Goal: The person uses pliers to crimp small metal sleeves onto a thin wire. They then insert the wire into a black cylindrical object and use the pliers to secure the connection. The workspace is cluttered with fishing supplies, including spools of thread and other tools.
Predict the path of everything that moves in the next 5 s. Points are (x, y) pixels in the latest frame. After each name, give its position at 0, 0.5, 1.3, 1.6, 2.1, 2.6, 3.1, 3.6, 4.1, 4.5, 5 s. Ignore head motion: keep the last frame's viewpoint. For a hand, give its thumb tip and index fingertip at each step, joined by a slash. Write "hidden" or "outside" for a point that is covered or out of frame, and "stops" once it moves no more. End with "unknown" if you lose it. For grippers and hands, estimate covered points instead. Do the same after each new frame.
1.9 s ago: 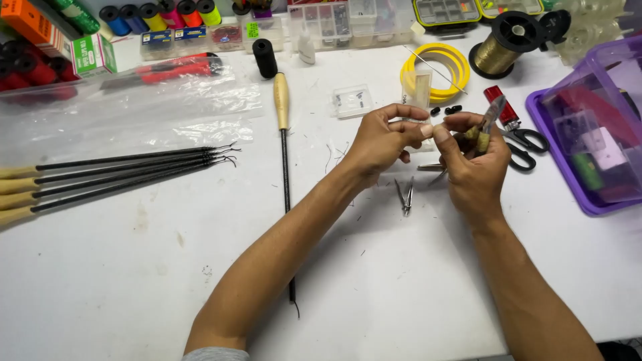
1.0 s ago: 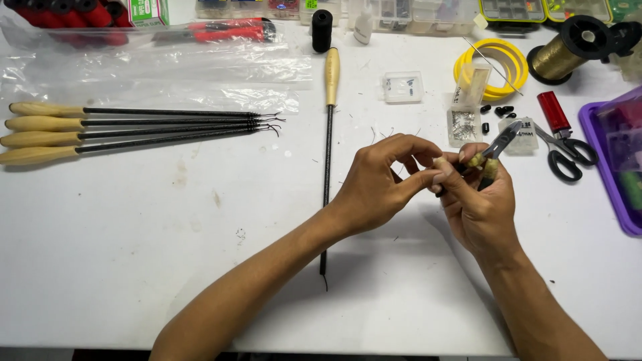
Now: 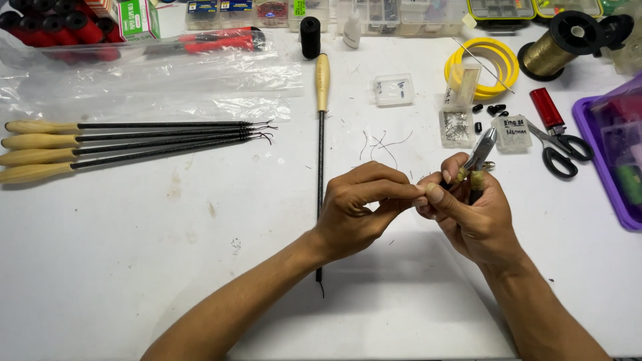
cutting pliers with yellowish handles: (472, 167) (484, 178) (497, 183) (494, 184) (441, 214) (424, 222) stops
left hand: (416, 197)/(425, 193) (420, 205)/(427, 208) (422, 213)/(430, 195) (419, 208)/(427, 190) (402, 210)/(398, 204) (403, 215)/(398, 208) (410, 215)/(396, 204) (408, 209)/(397, 198) (410, 214)/(397, 202) (410, 211)/(395, 201) (408, 210)/(394, 202)
right hand: (431, 189)/(445, 179) (436, 205)/(455, 193) (442, 205)/(463, 195) (438, 206)/(461, 195) (421, 217)/(400, 207) (408, 222)/(391, 229) (408, 223)/(408, 243) (414, 223)/(393, 227) (409, 227)/(394, 231) (408, 226)/(392, 227) (408, 223)/(390, 221)

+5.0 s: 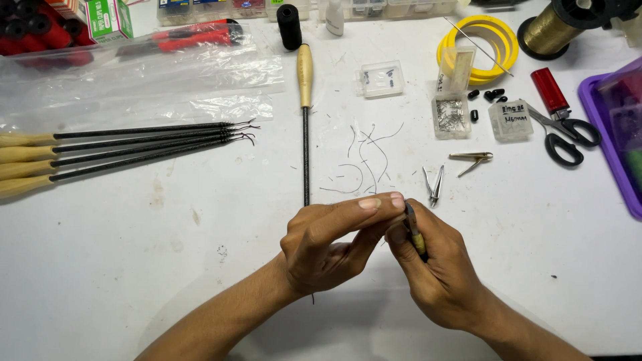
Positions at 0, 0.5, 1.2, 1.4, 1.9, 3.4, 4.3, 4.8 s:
cutting pliers with yellowish handles: (414, 229) (418, 229) (412, 221) (404, 218) (393, 214) (467, 128) (472, 131) (514, 118)
left hand: (390, 215)/(368, 211) (399, 218)/(367, 206) (396, 202)/(397, 180) (394, 194)/(398, 198) (386, 188)/(387, 198) (474, 104)/(465, 104) (366, 118)/(370, 116) (376, 112)/(385, 106)
right hand: (393, 227)/(376, 223) (396, 225)/(393, 239) (385, 221)/(402, 247) (376, 224)/(401, 247) (358, 226)/(396, 241) (444, 127)/(457, 144) (442, 132)/(448, 153) (483, 117)/(491, 144)

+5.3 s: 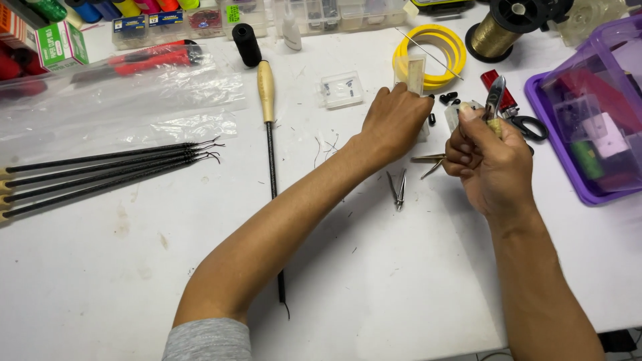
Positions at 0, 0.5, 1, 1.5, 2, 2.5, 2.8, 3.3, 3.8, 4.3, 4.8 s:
cutting pliers with yellowish handles: (493, 111) (493, 112) (493, 111) (473, 115) (477, 115) (476, 114) (475, 113) (395, 172) (340, 237) (342, 241) (349, 242)
left hand: (405, 113)/(413, 121) (407, 112)/(416, 115) (399, 114)/(419, 99) (427, 106)/(437, 89) (427, 112)/(432, 100) (427, 102)/(433, 99) (430, 122)/(434, 113) (341, 178)/(347, 176) (307, 230)/(310, 226) (309, 225)/(312, 225) (320, 231)/(302, 228)
right hand: (462, 107)/(481, 140) (464, 107)/(480, 139) (462, 107)/(477, 133) (437, 119)/(441, 115) (432, 119)/(446, 105) (431, 119)/(452, 106) (430, 123)/(450, 108) (360, 189)/(364, 179) (324, 242)/(313, 251) (325, 242)/(315, 248) (332, 243)/(338, 262)

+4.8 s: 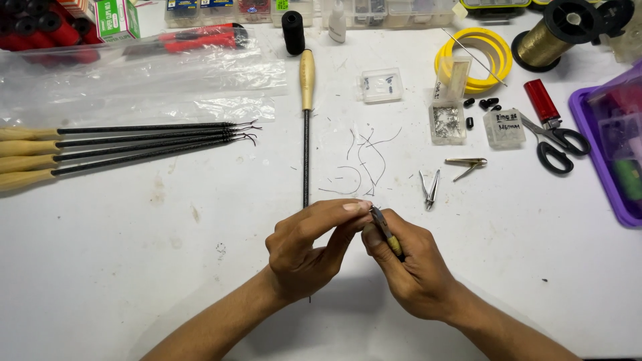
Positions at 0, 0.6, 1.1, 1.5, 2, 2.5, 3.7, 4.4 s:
left hand: (364, 217)/(352, 211) (358, 224)/(337, 214) (359, 225)/(336, 213) (361, 226)/(336, 214) (363, 224)/(336, 214) (369, 232)/(336, 215) (364, 229)/(336, 215) (371, 232)/(338, 208)
right hand: (370, 232)/(373, 252) (367, 235)/(359, 247) (366, 235)/(355, 244) (365, 234)/(359, 246) (368, 233)/(364, 248) (371, 234)/(375, 252) (369, 235)/(364, 247) (371, 232)/(379, 249)

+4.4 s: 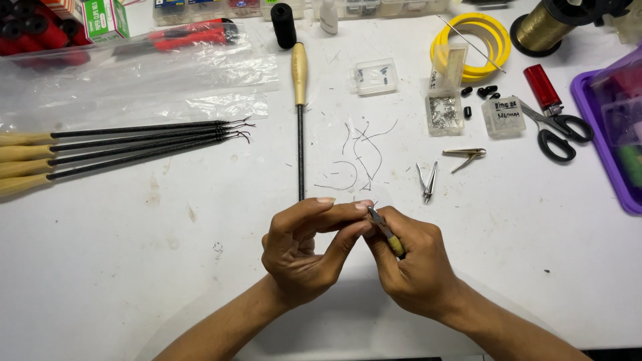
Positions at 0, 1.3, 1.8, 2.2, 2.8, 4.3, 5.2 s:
cutting pliers with yellowish handles: (387, 233) (413, 182) (459, 127) (466, 121) (467, 122) (484, 117) (523, 108)
left hand: (365, 228)/(328, 205) (410, 157)/(412, 145) (464, 102)/(459, 95) (465, 101)/(460, 94) (463, 102)/(460, 96) (362, 110)/(370, 103) (439, 105)/(456, 96)
right hand: (366, 228)/(374, 245) (381, 190)/(394, 209) (432, 121)/(443, 147) (442, 120)/(454, 137) (442, 120)/(456, 140) (454, 114)/(463, 139) (493, 99)/(499, 130)

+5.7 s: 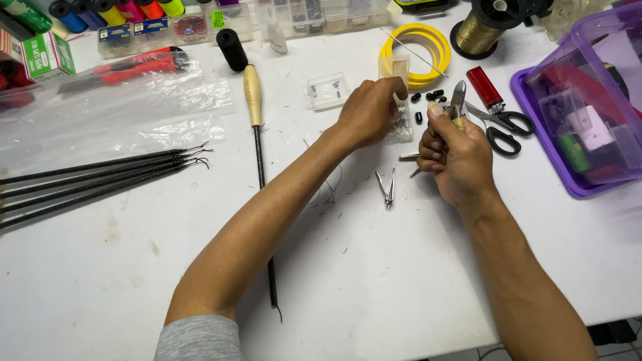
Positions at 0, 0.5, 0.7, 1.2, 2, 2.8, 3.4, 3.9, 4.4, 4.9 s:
cutting pliers with yellowish handles: (456, 110) (443, 114) (443, 114) (441, 116) (427, 133) (349, 231) (350, 240) (356, 243) (352, 242) (351, 242)
left hand: (385, 114)/(401, 99) (402, 107)/(409, 90) (398, 106)/(415, 94) (410, 105)/(415, 91) (394, 148)/(391, 117) (311, 229)/(295, 238) (319, 230)/(299, 238) (327, 237)/(290, 237) (323, 235)/(296, 240) (323, 235)/(296, 238)
right hand: (430, 103)/(437, 133) (418, 118)/(409, 120) (418, 119)/(410, 117) (413, 123)/(408, 122) (402, 145)/(393, 152) (329, 233)/(314, 238) (328, 239)/(327, 254) (336, 241)/(334, 258) (332, 241)/(334, 259) (331, 240)/(333, 258)

